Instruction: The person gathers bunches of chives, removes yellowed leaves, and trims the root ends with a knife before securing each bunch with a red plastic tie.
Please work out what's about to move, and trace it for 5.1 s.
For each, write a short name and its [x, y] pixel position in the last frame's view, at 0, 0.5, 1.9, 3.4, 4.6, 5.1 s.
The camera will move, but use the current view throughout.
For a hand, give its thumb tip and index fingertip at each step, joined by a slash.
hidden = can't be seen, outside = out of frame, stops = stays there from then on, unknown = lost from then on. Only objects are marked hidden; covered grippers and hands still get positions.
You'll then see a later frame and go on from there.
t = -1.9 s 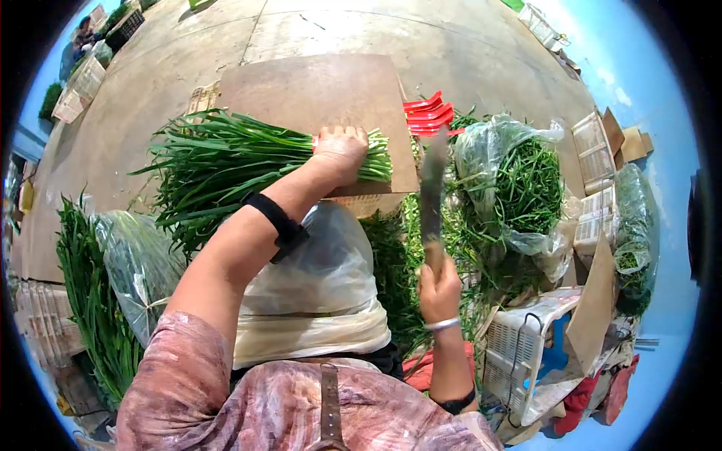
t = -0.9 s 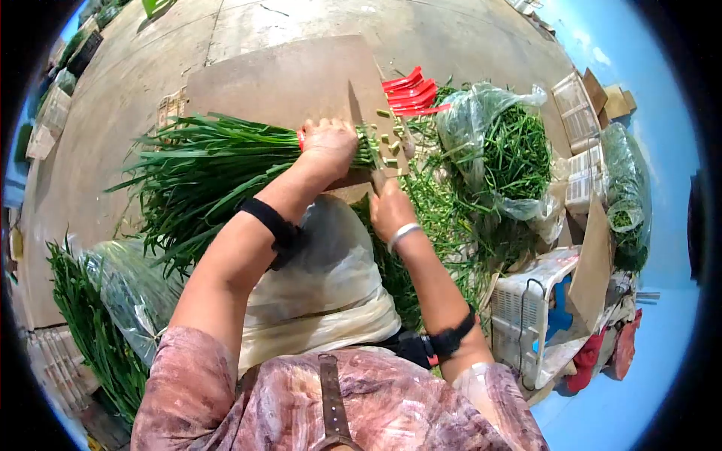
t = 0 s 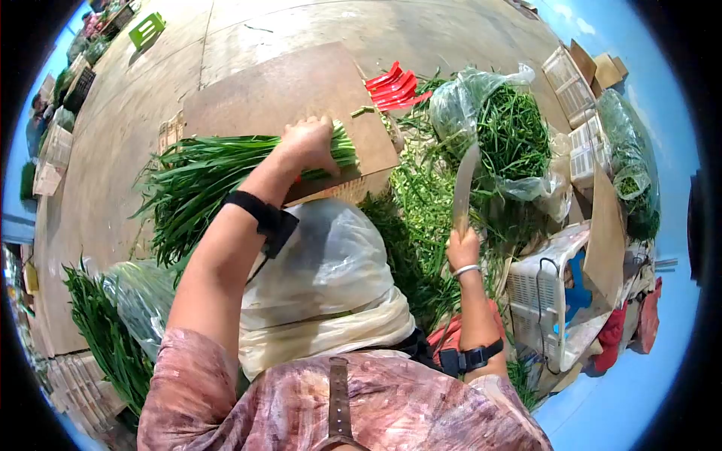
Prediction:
kitchen knife: [463, 196] [431, 260] [428, 269] stops
chive bunch tied with red band: [239, 169] [265, 162] [292, 185] [579, 411] [474, 397] hidden
left hand: [329, 170]/[321, 126] [298, 180]/[300, 117] [305, 196]/[291, 137] [581, 231]/[577, 185] [431, 196]/[420, 168] [314, 177]/[306, 156]
right hand: [451, 228]/[455, 231] [435, 262]/[441, 260] [592, 280]/[587, 280] [562, 427]/[586, 417] [487, 360]/[495, 354] [414, 102]/[416, 111]

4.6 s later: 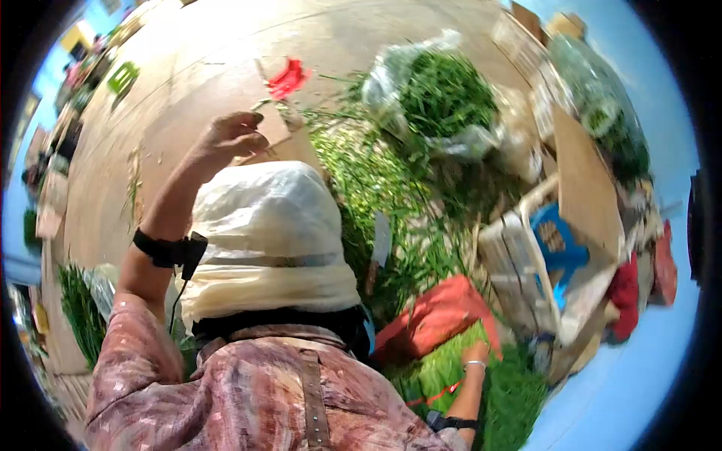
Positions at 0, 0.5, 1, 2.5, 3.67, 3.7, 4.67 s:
red plastic tie: hidden [294, 88] [301, 85] [206, 144] [123, 155] [125, 152] hidden
red plastic tie: hidden [297, 89] [304, 86] [234, 139] [208, 142] [211, 141] hidden
left hand: [262, 136]/[264, 121] [191, 151]/[194, 142] [163, 179]/[164, 168] [173, 183]/[181, 182] [122, 165]/[121, 152] [125, 162]/[123, 151] [161, 438]/[153, 446]
right hand: [463, 343]/[473, 336] [305, 83]/[311, 91] [311, 74]/[308, 75] [232, 76]/[238, 77] [189, 107]/[189, 105] [187, 107]/[188, 106] [124, 417]/[108, 425]

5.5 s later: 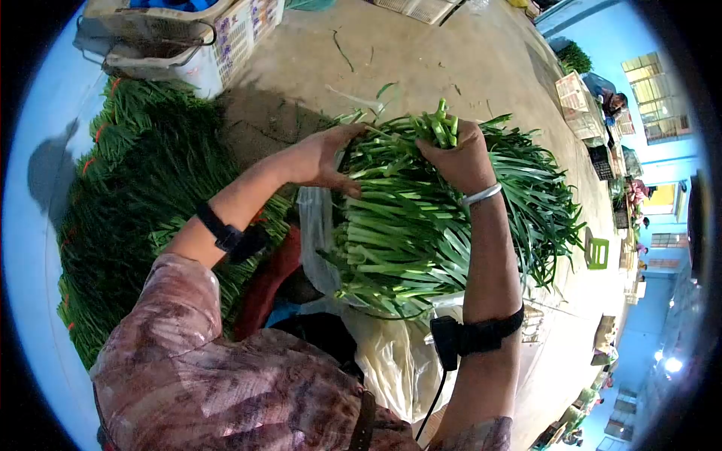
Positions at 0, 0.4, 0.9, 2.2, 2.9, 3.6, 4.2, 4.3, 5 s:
loose bunch of chives: [442, 135] [423, 127] [407, 131] [440, 120] [499, 131] [505, 145] [501, 142] [502, 140] [479, 114]
left hand: [363, 179]/[369, 127] [393, 164]/[393, 122] [400, 121]/[411, 87] [344, 156]/[311, 111] [353, 123]/[347, 108] [389, 116]/[382, 111] [370, 93]/[355, 87] [368, 60]/[355, 57] [367, 103]/[360, 103]
right hand: [418, 141]/[422, 125] [412, 130]/[421, 114] [393, 150]/[409, 101] [414, 126]/[420, 110] [483, 118]/[491, 103] [530, 135]/[540, 119] [484, 131]/[491, 112] [482, 132]/[490, 112] [460, 112]/[472, 94]

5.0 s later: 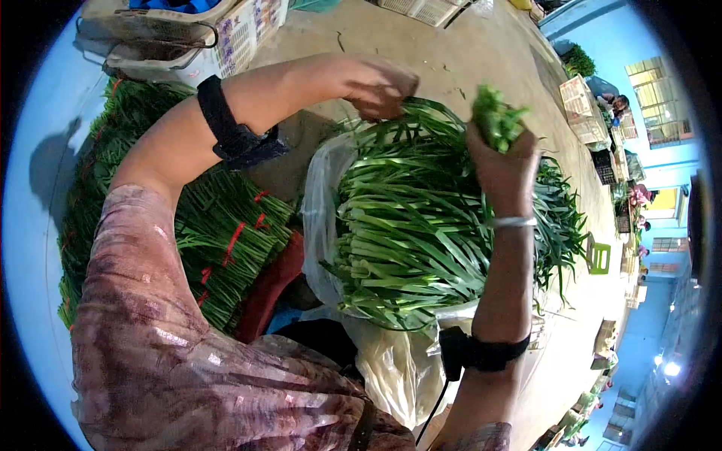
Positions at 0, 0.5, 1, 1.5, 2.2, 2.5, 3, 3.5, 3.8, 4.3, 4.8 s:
loose bunch of chives: [487, 126] [442, 118] [429, 139] [481, 139] [631, 280] [588, 426] outside outside outside outside outside
left hand: [373, 112]/[365, 112] [422, 137]/[439, 100] [391, 155]/[391, 134] [424, 114]/[430, 75] [412, 222]/[425, 170] [419, 217]/[424, 164] [510, 440]/[572, 393] outside outside outside outside/[447, 449]
right hand: [468, 124]/[481, 106] [416, 141]/[443, 83] [419, 151]/[435, 104] [450, 145]/[476, 109] unknown

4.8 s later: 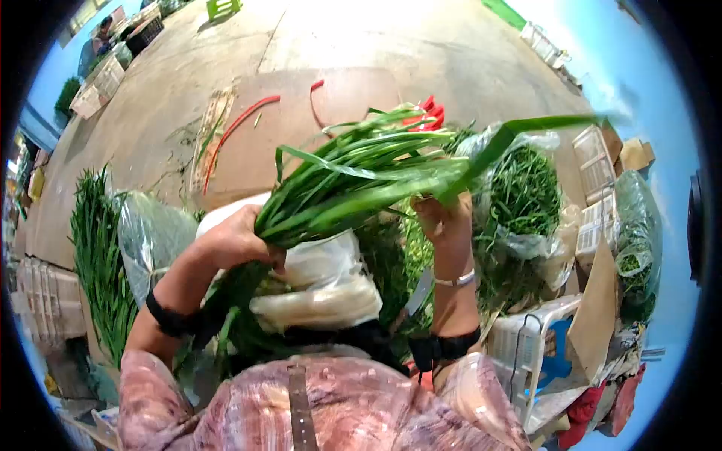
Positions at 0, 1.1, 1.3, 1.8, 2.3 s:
loose bunch of chives: [322, 201] [286, 253] [285, 250] [286, 252] [291, 254]
left hand: [281, 261]/[290, 242] [256, 302]/[278, 286] [254, 302]/[276, 283] [253, 306]/[277, 292] [255, 307]/[280, 294]
right hand: [440, 180]/[433, 169] [434, 222]/[446, 207] [355, 214]/[362, 206] [437, 203]/[435, 207] [363, 216]/[364, 213]

